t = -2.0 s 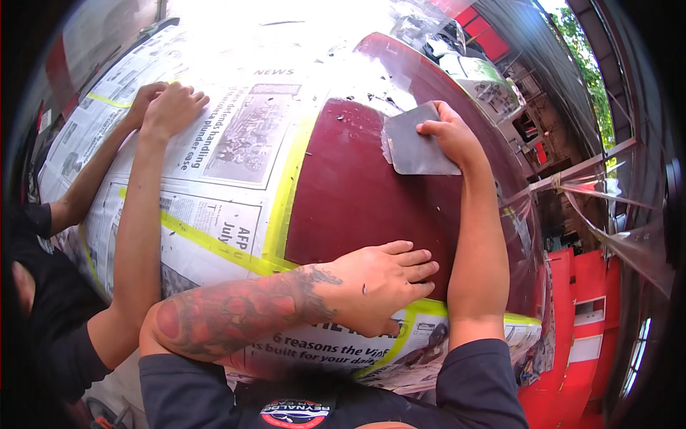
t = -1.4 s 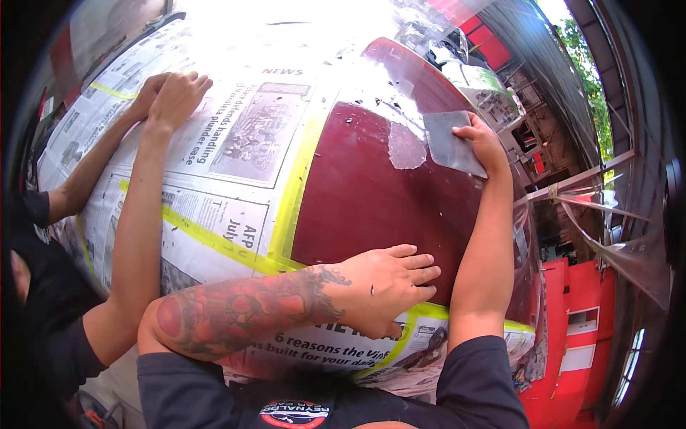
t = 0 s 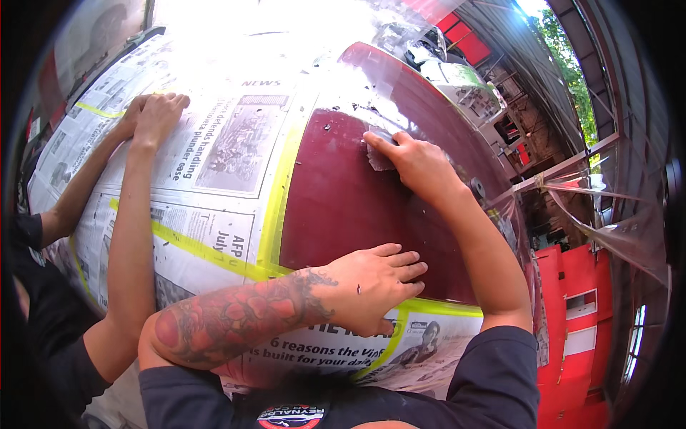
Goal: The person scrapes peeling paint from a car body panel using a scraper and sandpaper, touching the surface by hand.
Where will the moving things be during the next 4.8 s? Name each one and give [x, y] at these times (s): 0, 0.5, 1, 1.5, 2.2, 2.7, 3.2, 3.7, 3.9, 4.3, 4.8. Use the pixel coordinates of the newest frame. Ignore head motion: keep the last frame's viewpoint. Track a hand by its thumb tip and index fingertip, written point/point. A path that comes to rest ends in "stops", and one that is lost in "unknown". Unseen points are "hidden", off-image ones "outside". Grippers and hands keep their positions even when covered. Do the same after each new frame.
gray metal scraper blade with rounded corners: [386, 142] [371, 144] [377, 142] [365, 146] [388, 84] [391, 143] [280, 132] [345, 101] [338, 157] [352, 133] [349, 128]
left hand: [384, 325]/[417, 281] [378, 323]/[414, 281] [379, 325]/[415, 282] [378, 323]/[411, 281] [376, 326]/[414, 285] [387, 191]/[376, 148] [307, 113]/[293, 106] [344, 108]/[344, 95] [324, 156]/[349, 151] [346, 135]/[365, 125] [341, 132]/[358, 120]
right hand: [393, 158]/[366, 138] [384, 160]/[357, 147] [381, 150]/[358, 135] [372, 160]/[347, 146] [393, 94]/[388, 74] [377, 231]/[397, 167] [384, 330]/[371, 311] [376, 331]/[364, 318] [374, 330]/[363, 320] [371, 329]/[361, 319] [366, 333]/[355, 323]

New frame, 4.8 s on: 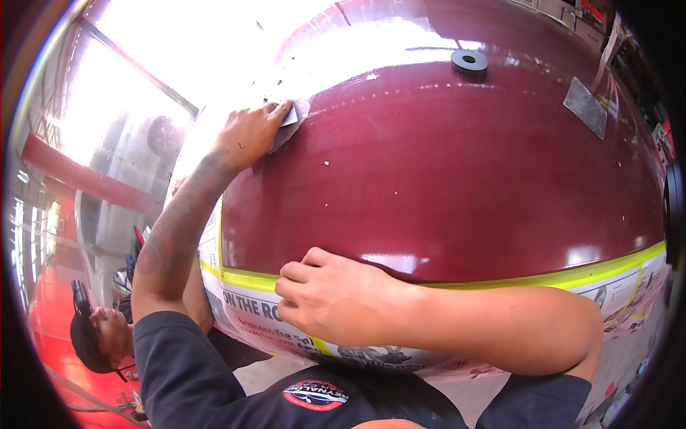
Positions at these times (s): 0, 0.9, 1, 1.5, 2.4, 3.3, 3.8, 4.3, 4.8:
gray metal scraper blade with rounded corners: [282, 117] [283, 120] [278, 133] [286, 115] [281, 131] [293, 85] [247, 132] [259, 132] [252, 135]
left hand: [273, 127]/[287, 103] [272, 129]/[290, 103] [271, 134]/[291, 108] [273, 121]/[294, 94] [268, 131]/[293, 106] [301, 86]/[309, 72] [259, 108]/[257, 103] [270, 108]/[266, 100] [267, 114]/[265, 102]
right hand: [310, 318]/[301, 306] [318, 307]/[309, 301] [315, 309]/[305, 300] [304, 307]/[296, 301] [307, 308]/[300, 299] [305, 306]/[296, 301] [306, 306]/[292, 296] [304, 306]/[291, 298] [309, 306]/[297, 298]

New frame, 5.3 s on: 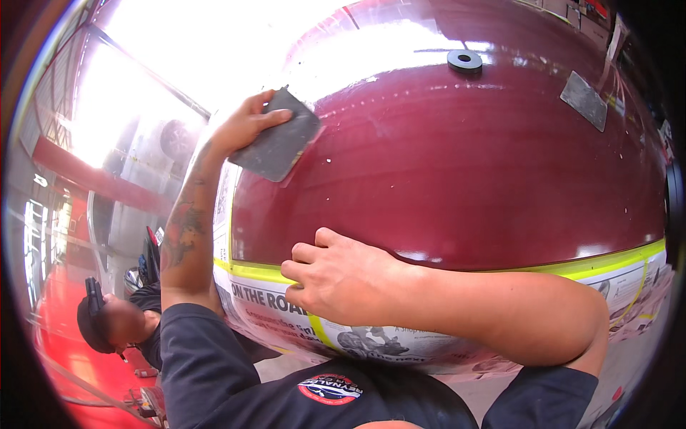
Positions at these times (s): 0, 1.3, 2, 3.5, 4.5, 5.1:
gray metal scraper blade with rounded corners: [275, 136] [264, 135] [269, 140] [283, 139] [310, 112] [285, 80]
left hand: [290, 115]/[289, 105] [273, 115]/[274, 103] [278, 119]/[277, 108] [289, 114]/[284, 111] [269, 77]/[272, 72] [267, 89]/[274, 83]
right hand: [318, 301]/[305, 290] [316, 298]/[306, 292] [318, 297]/[307, 291] [333, 290]/[314, 288] [341, 272]/[325, 262] [342, 160]/[338, 99]

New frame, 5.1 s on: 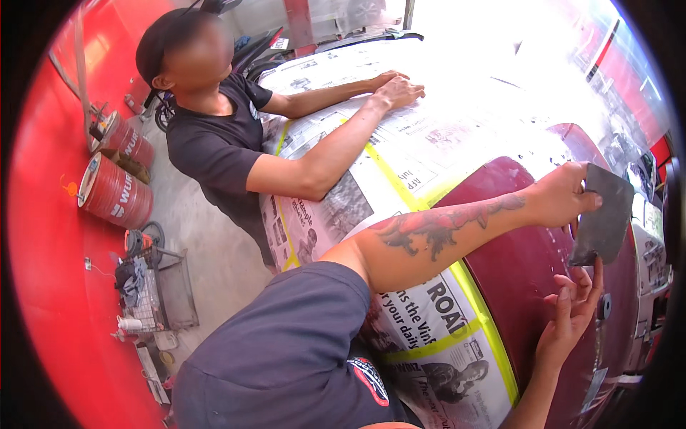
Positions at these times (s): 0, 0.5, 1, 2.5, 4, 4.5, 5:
gray metal scraper blade with rounded corners: [602, 216] [616, 233] [626, 266] [550, 297] [561, 198] [641, 280] [579, 264]
left hand: [597, 201]/[594, 195] [606, 226]/[603, 217] [603, 247]/[596, 240] [484, 261]/[529, 236] [410, 313]/[431, 304] [415, 320]/[441, 311] [413, 321]/[442, 310]
right hand: [564, 285]/[592, 257] [593, 281]/[616, 264] [615, 309]/[625, 297] [566, 294]/[579, 276] [586, 192]/[586, 185] [645, 289]/[654, 278] [590, 259]/[595, 247]

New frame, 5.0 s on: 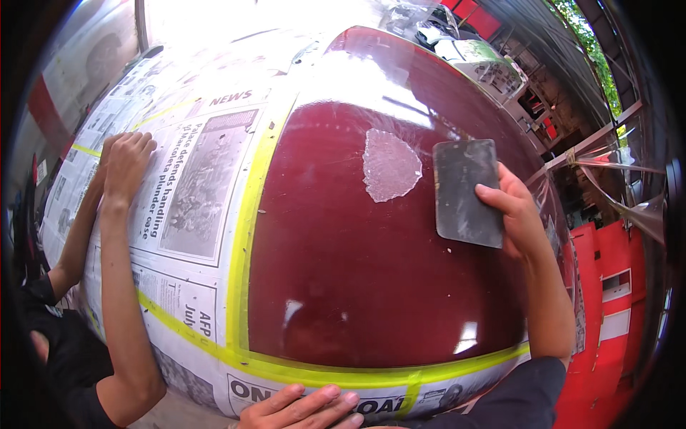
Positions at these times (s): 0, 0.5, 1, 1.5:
gray metal scraper blade with rounded corners: [467, 193] [412, 153] [445, 137] [433, 156]
left hand: [350, 397]/[364, 372] [345, 407]/[355, 379] [347, 412]/[357, 380] [354, 418]/[366, 384]
right hand: [480, 184]/[472, 159] [418, 141]/[406, 113] [444, 133]/[423, 100] [442, 143]/[423, 112]

